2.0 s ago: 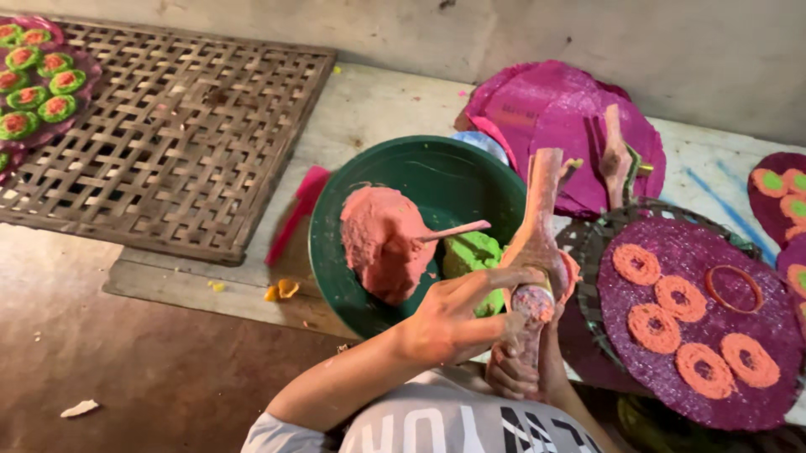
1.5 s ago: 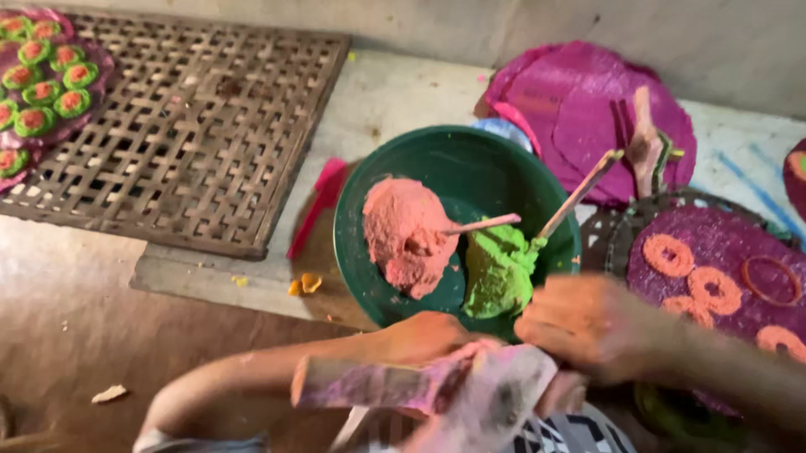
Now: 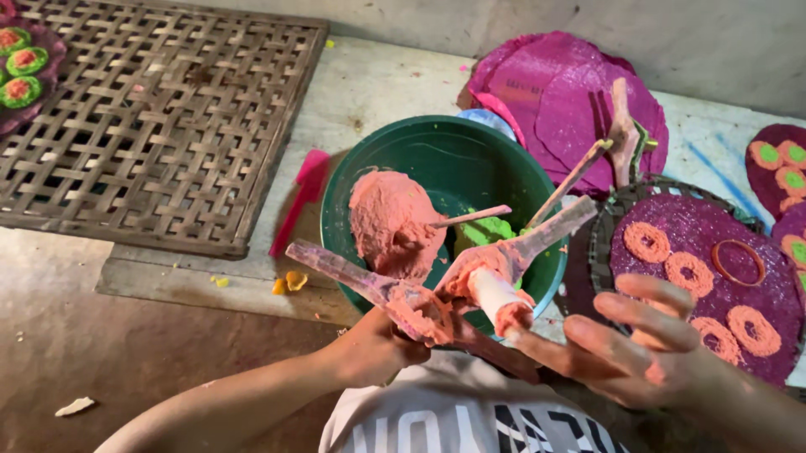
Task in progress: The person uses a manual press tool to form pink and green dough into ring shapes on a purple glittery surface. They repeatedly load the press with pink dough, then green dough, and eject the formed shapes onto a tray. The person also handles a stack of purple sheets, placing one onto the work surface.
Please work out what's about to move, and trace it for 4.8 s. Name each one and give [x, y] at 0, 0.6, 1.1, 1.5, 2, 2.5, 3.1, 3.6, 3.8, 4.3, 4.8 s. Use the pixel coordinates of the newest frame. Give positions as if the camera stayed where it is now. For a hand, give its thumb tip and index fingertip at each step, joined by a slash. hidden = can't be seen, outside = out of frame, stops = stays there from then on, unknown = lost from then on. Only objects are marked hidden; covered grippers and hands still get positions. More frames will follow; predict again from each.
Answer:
wooden dough press with brass barrel: [447, 296] [443, 299] [431, 296] [424, 292] [416, 291] [320, 196] [363, 193] [397, 203] [386, 203] [400, 218] [354, 169]
flat spatula coated in pink dough: [469, 216] [469, 216] [469, 216] [469, 216] [469, 216] [447, 225] [442, 216] [458, 237] [433, 212] [430, 246] [421, 245]
left hand: [427, 351]/[447, 329] [419, 356]/[441, 334] [406, 352]/[425, 325] [403, 349]/[420, 328] [400, 347]/[413, 323] [349, 234]/[343, 213] [384, 218]/[347, 173] [386, 213]/[385, 184] [409, 221]/[399, 179] [409, 229]/[402, 187] [371, 185]/[354, 157]
right hand: [556, 336]/[528, 350] [532, 338]/[517, 340] [524, 316]/[501, 333] [501, 319]/[509, 317] [534, 298]/[485, 316] [455, 234]/[453, 223] [507, 254]/[456, 207] [509, 260]/[484, 229] [469, 238]/[449, 206] [461, 258]/[439, 232] [441, 273]/[426, 240]

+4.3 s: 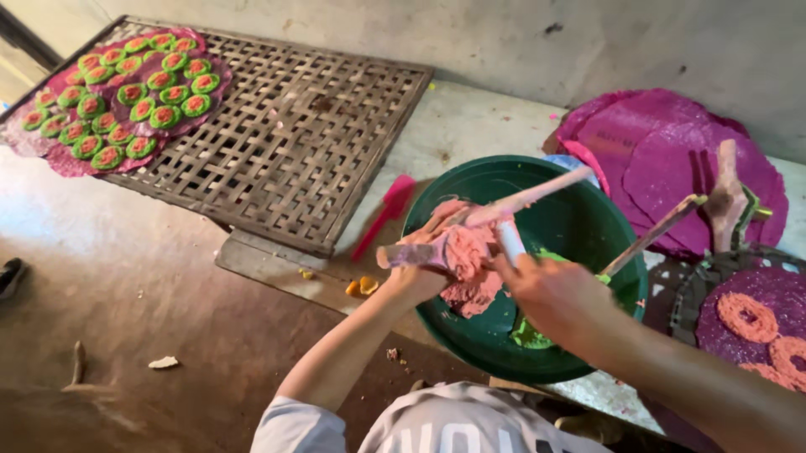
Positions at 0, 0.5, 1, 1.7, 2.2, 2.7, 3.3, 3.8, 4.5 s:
wooden dough press with brass barrel: [469, 237] [431, 191] [444, 185] [441, 223] [450, 240] [451, 228] [410, 176] [387, 153] [666, 367]
flat spatula coated in pink dough: [494, 264] [487, 268] [489, 259] [495, 253] [512, 253] [515, 261] [467, 275] [478, 279] [560, 289]
left hand: [476, 249]/[473, 208] [445, 207]/[433, 181] [452, 203]/[441, 168] [440, 253]/[426, 252] [454, 262]/[456, 229] [453, 250]/[459, 215] [429, 213]/[407, 175] [395, 176]/[378, 156] [633, 383]/[621, 342]
right hand: [523, 279]/[504, 252] [504, 296]/[492, 263] [499, 278]/[491, 255] [563, 285]/[537, 257] [490, 274]/[484, 255] [487, 266]/[489, 256] [482, 292]/[474, 269] [489, 296]/[479, 278] [777, 425]/[782, 424]

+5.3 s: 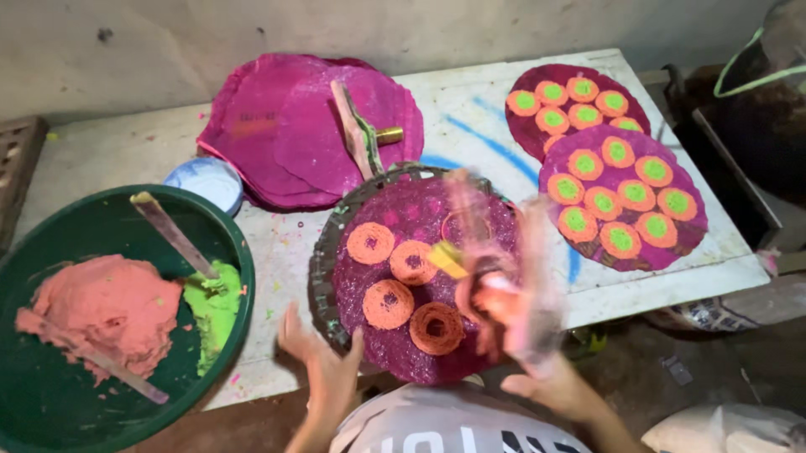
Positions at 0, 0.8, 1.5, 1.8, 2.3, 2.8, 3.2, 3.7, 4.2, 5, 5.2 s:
wooden dough press with brass barrel: [504, 283] [640, 261] [530, 276] [495, 287] [466, 225] [462, 228] [449, 219] [525, 214] [591, 179] [556, 225] [535, 216]
thin orange guide ring: [466, 229] [466, 229] [466, 229] [466, 229] [466, 229] [466, 229] [466, 229] [466, 229] [449, 268] [486, 232] [486, 232]
round woven tray lined with a purple sheet: [422, 274] [438, 247] stops
left hand: [356, 332]/[291, 308] [422, 268]/[430, 246] [410, 241]/[434, 208] [371, 241]/[414, 171] [353, 213]/[354, 196] [350, 211]/[360, 206] [333, 191]/[346, 188] [416, 212]/[417, 191] [471, 287]/[427, 239] [459, 193]/[488, 170] [411, 165]/[450, 161]
right hand: [506, 386]/[507, 318] [605, 336]/[596, 282] [595, 325]/[538, 320] [574, 289]/[526, 336] [519, 208]/[528, 258] [502, 216]/[532, 262] [491, 219]/[514, 251] [567, 211]/[570, 243] [669, 198]/[591, 213] [619, 231]/[584, 271] [574, 208]/[580, 260]

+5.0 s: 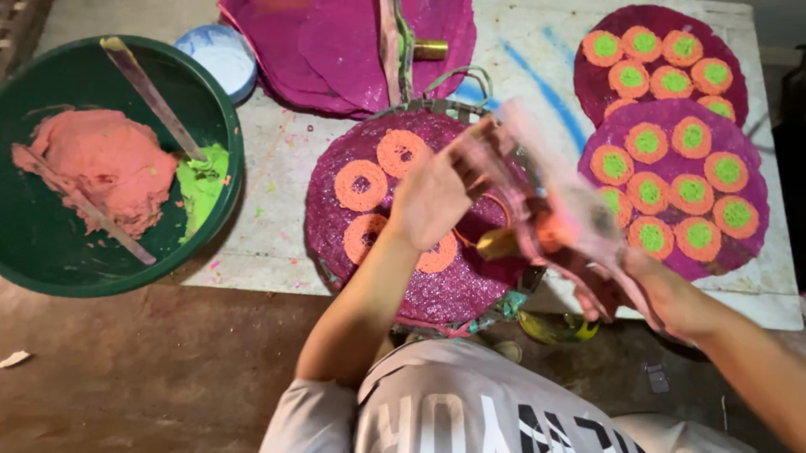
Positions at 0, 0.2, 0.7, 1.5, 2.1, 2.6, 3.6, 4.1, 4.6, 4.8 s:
wooden dough press with brass barrel: [554, 224] [532, 207] [496, 179] [522, 163] [618, 210] [631, 253] [640, 267] [621, 239] [471, 183] [417, 225]
thin orange guide ring: [482, 220] [482, 220] [482, 220] [482, 220] [472, 227] [464, 235] [467, 281] [393, 255] stops
round woven tray lined with a purple sheet: [426, 219] [426, 219] [426, 219] [426, 219] [426, 219] [426, 219] [426, 219] [424, 220] [433, 203] [428, 208]
left hand: [443, 163]/[493, 140] [398, 114]/[445, 120] [388, 121]/[403, 130] [422, 107]/[435, 111] [448, 225]/[451, 183] [435, 251]/[449, 221] [462, 315]/[455, 247] [350, 294]/[325, 261] [329, 147]/[320, 118] [293, 157]/[317, 140]
right hand: [628, 247]/[575, 276] [585, 208]/[572, 265] [532, 180]/[563, 232] [564, 174]/[578, 205] [672, 266]/[600, 244] [677, 316]/[602, 288] [681, 336]/[609, 292] [656, 297]/[580, 273] [522, 197]/[494, 215] [477, 211]/[486, 258]

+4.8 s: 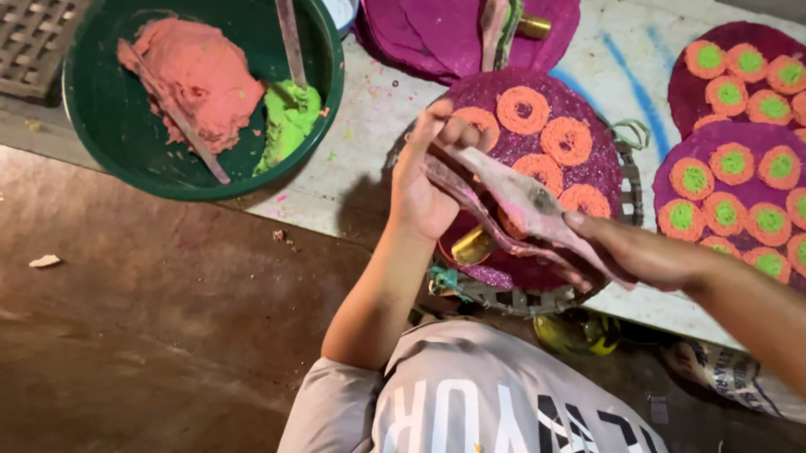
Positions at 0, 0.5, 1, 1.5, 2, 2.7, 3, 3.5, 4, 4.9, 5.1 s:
wooden dough press with brass barrel: [516, 214] [469, 224] [470, 209] [498, 193] [558, 146] [525, 239] [428, 264] [303, 437] [243, 351] [337, 268] [342, 268]
left hand: [420, 122]/[444, 109] [358, 162]/[372, 182] [361, 149]/[375, 171] [397, 135]/[408, 156] [407, 184]/[434, 172] [357, 287]/[372, 251] [244, 382]/[234, 301] [300, 439]/[329, 392] [216, 328]/[237, 311] [305, 329]/[323, 304] [311, 324]/[326, 301]
right hand: [574, 212]/[564, 262] [515, 228]/[537, 257] [508, 216]/[516, 221] [540, 199]/[549, 208] [628, 197]/[576, 210] [522, 288]/[507, 355] [473, 296]/[412, 345] outside/[365, 390] outside [406, 334]/[390, 373] [391, 349]/[365, 388]

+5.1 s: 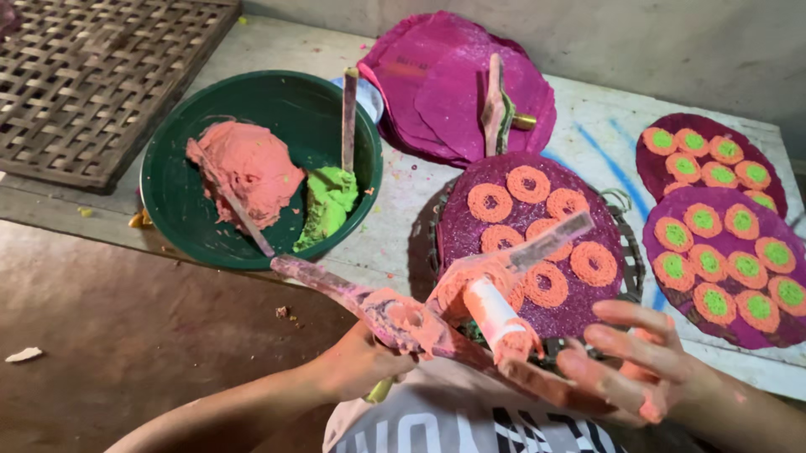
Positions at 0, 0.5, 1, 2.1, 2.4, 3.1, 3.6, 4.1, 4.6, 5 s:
wooden dough press with brass barrel: [441, 308] [383, 268] [280, 275] [293, 277] [272, 284] [92, 267] [87, 198] [104, 164] [151, 198] [105, 147]
flat spatula coated in pink dough: [233, 201] [233, 201] [233, 201] [233, 201] [233, 201] [233, 201] [262, 254] [258, 184] [209, 111] [225, 123]
thin orange guide ring: [504, 296] [504, 296] [476, 309] [576, 256] [576, 256] [576, 256] hidden hidden hidden hidden
pink dough ring: [501, 294] [501, 294] [501, 294] [473, 303] [497, 333] [448, 187] hidden hidden hidden hidden
left hand: [415, 359]/[426, 339] [385, 318]/[384, 294] [308, 320]/[303, 302] [324, 318]/[314, 304] [305, 319]/[297, 309] [137, 296]/[140, 296] [126, 215]/[116, 224] [102, 212]/[118, 198] [134, 252]/[147, 234] [113, 196]/[130, 177]
right hand: [531, 357]/[539, 376] [614, 287]/[591, 266] [472, 331]/[506, 286] [478, 305]/[466, 279] [501, 342]/[498, 325] [336, 221]/[315, 199] [247, 242]/[252, 237] [271, 191]/[260, 174] [236, 117]/[209, 89] [242, 142]/[220, 111]

